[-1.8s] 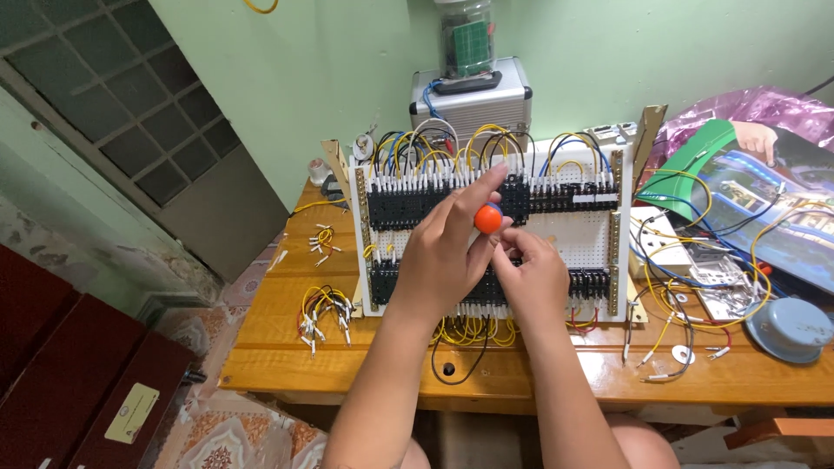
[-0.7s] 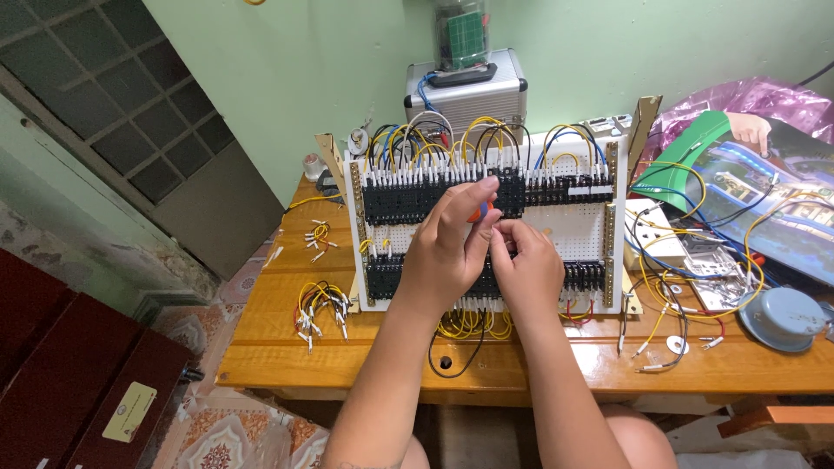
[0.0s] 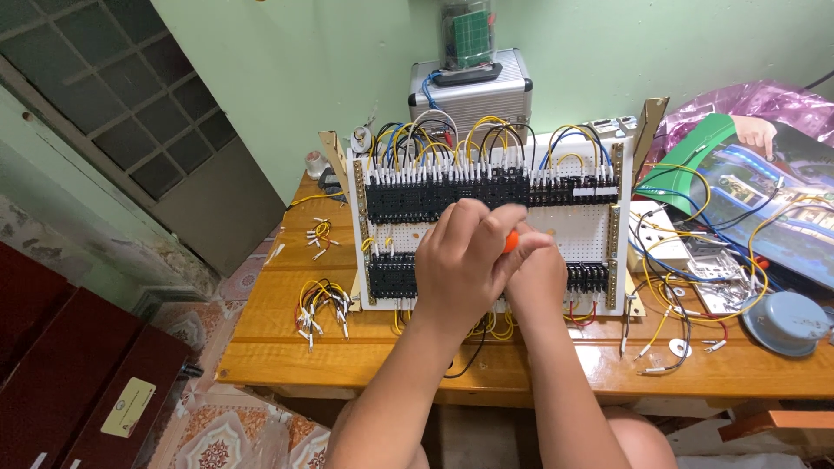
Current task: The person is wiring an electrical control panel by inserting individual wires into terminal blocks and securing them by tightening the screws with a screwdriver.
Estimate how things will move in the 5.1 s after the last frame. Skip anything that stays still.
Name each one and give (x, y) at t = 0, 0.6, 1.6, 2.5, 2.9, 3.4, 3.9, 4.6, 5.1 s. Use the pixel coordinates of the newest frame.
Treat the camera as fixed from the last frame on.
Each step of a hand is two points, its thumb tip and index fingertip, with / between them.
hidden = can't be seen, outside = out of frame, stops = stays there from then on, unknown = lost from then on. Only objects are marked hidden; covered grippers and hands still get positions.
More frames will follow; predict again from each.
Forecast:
orange and blue screwdriver: (509, 241) (465, 246) (491, 278) (501, 297) (485, 314) hidden hidden (461, 295) (468, 297)
short blue wire: hidden (504, 243) (513, 223) (507, 263) (522, 271) (563, 314) (489, 268) (505, 226) (503, 228)
left hand: (534, 236)/(521, 212) (484, 240)/(468, 219) (498, 296)/(492, 287) (533, 315)/(515, 309) (504, 329)/(521, 317) (499, 294)/(494, 293) (449, 266)/(445, 263) (487, 274)/(482, 282) (503, 286)/(494, 293)
right hand: (502, 247)/(499, 250) (526, 232)/(510, 230) (513, 238)/(523, 208) (502, 250)/(501, 240) (513, 240)/(512, 230) (508, 292)/(502, 273) (523, 299)/(511, 297) (509, 261)/(517, 245) (500, 273)/(508, 260)

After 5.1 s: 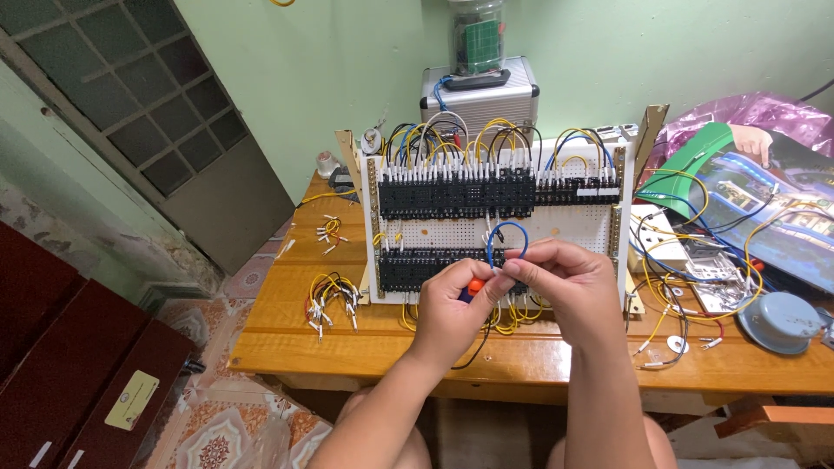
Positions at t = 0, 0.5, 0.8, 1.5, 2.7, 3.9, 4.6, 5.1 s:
orange and blue screwdriver: (473, 288) (503, 307) (407, 300) (389, 354) (355, 368) (303, 309) (436, 227) (465, 190)
short blue wire: (507, 224) (551, 248) (457, 257) (421, 304) (399, 324) (336, 283) hidden hidden
left hand: (507, 277)/(498, 284) (542, 300)/(535, 316) (430, 276)/(440, 273) (409, 325)/(409, 311) (379, 337)/(380, 332) (321, 300)/(319, 306) (447, 227)/(410, 172) (478, 191)/(454, 145)
right hand: (504, 265)/(512, 253) (568, 238)/(550, 245) (493, 278)/(480, 285) (438, 301)/(428, 298) (454, 350)/(431, 346) (539, 246)/(542, 240) (510, 229)/(512, 220) (498, 229)/(500, 227)

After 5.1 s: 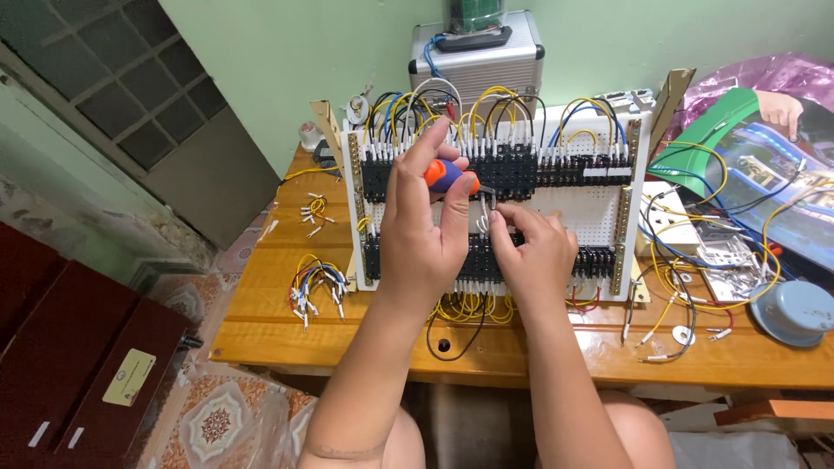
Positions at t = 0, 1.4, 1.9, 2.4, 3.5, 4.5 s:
orange and blue screwdriver: (450, 177) hidden hidden (427, 254) (446, 286) (464, 287)
short black wire: (495, 212) hidden hidden (506, 228) (533, 227) (522, 221)
left hand: (464, 178)/(436, 124) (510, 232)/(537, 189) (479, 232)/(497, 172) (442, 257)/(430, 235) (456, 289)/(442, 289) (478, 297)/(487, 299)
right hand: (490, 213)/(492, 210) (508, 226)/(512, 241) (492, 228)/(494, 235) (533, 211)/(535, 215) (487, 237)/(490, 210) (488, 230)/(486, 207)

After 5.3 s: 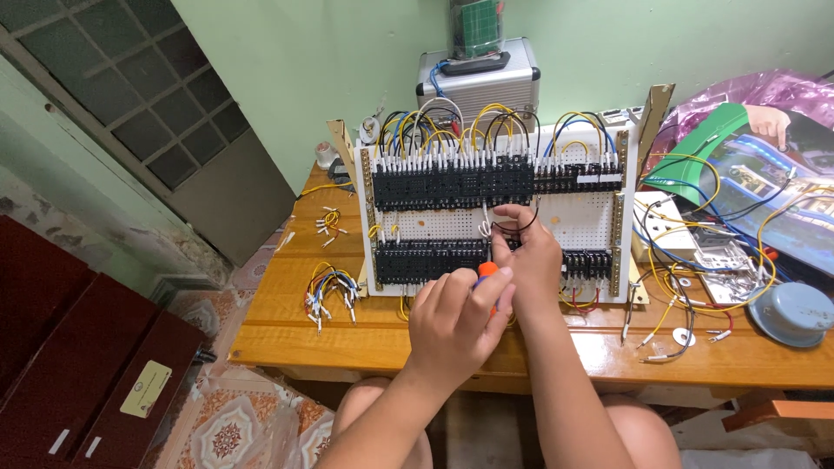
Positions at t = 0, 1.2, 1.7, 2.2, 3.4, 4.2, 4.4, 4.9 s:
orange and blue screwdriver: (486, 276) (451, 291) (432, 308) (427, 289) (441, 298) (466, 312) (461, 306) (441, 305)
short black wire: (526, 224) (483, 259) (475, 282) (501, 233) (491, 262) (525, 277) (517, 267) (497, 268)
left hand: (505, 291)/(509, 272) (483, 275)/(489, 282) (454, 285)/(451, 271) (447, 269)/(449, 261) (475, 281)/(464, 258) (510, 309)/(501, 283) (499, 298)/(490, 272) (479, 296)/(475, 276)
right hand: (495, 235)/(495, 214) (507, 252)/(492, 252) (507, 301)/(491, 286) (545, 238)/(544, 226) (485, 280)/(484, 267) (525, 252)/(516, 258) (520, 238)/(514, 246) (504, 262)/(506, 260)

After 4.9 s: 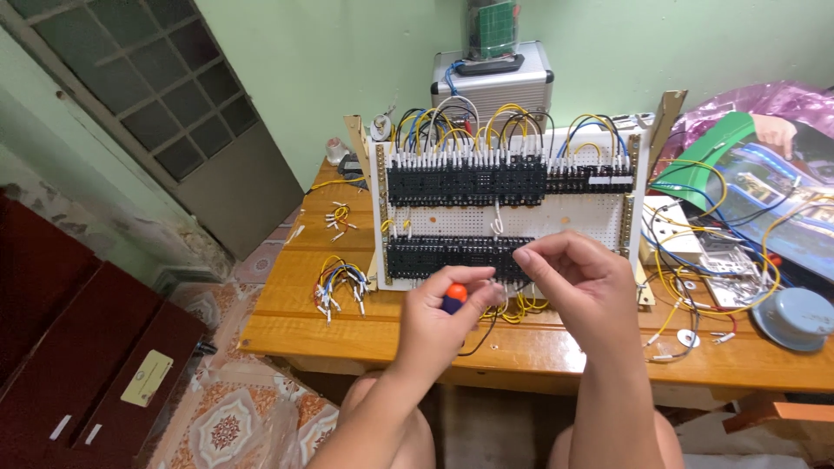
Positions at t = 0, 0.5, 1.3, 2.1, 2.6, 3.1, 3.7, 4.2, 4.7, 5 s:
orange and blue screwdriver: (453, 298) (373, 288) (380, 291) (298, 272) (295, 283) (435, 185) (444, 184) (435, 189) (482, 197) (486, 199)
short black wire: (508, 264) (431, 274) (461, 236) (331, 261) hidden hidden hidden hidden hidden hidden
left hand: (491, 290)/(487, 271) (388, 257)/(391, 249) (412, 281)/(415, 265) (307, 257)/(307, 250) (315, 283)/(269, 234) (458, 185)/(448, 168) (466, 191)/(440, 152) (450, 196)/(429, 158) (488, 200)/(482, 165) (492, 207)/(495, 173)
right hand: (518, 258)/(520, 256) (462, 301)/(452, 305) (504, 245)/(505, 226) (563, 217)/(562, 207) (495, 227)/(495, 208) (498, 221)/(496, 239) (498, 212)/(499, 217) stops

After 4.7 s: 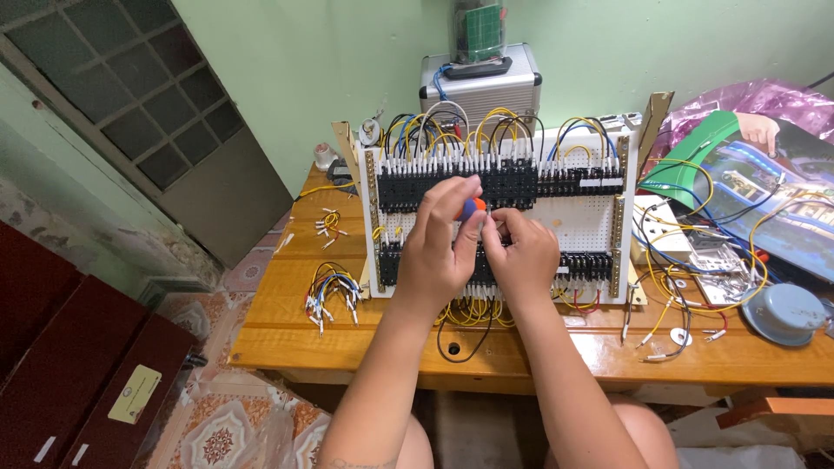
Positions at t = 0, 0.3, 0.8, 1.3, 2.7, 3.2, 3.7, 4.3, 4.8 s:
orange and blue screwdriver: (472, 208) (476, 211) (456, 205) (470, 226) (470, 212) (490, 231) (449, 243) (437, 256) (461, 267)
short white wire: (489, 216) (489, 215) (488, 216) (488, 216) hidden hidden (509, 240) (519, 245) (513, 237)
left hand: (478, 211)/(471, 177) (482, 218)/(484, 185) (458, 211)/(465, 176) (481, 221)/(493, 193) (486, 220)/(506, 182) (498, 227)/(506, 195) (463, 238)/(458, 223) (449, 251)/(432, 235) (472, 269)/(459, 255)
right hand: (489, 221)/(490, 222) (489, 221)/(489, 223) (487, 221)/(489, 223) (487, 222)/(490, 223) (493, 225)/(491, 226) (500, 227)/(498, 226) (530, 206)/(543, 223) (492, 262)/(488, 215) (493, 225)/(489, 219)

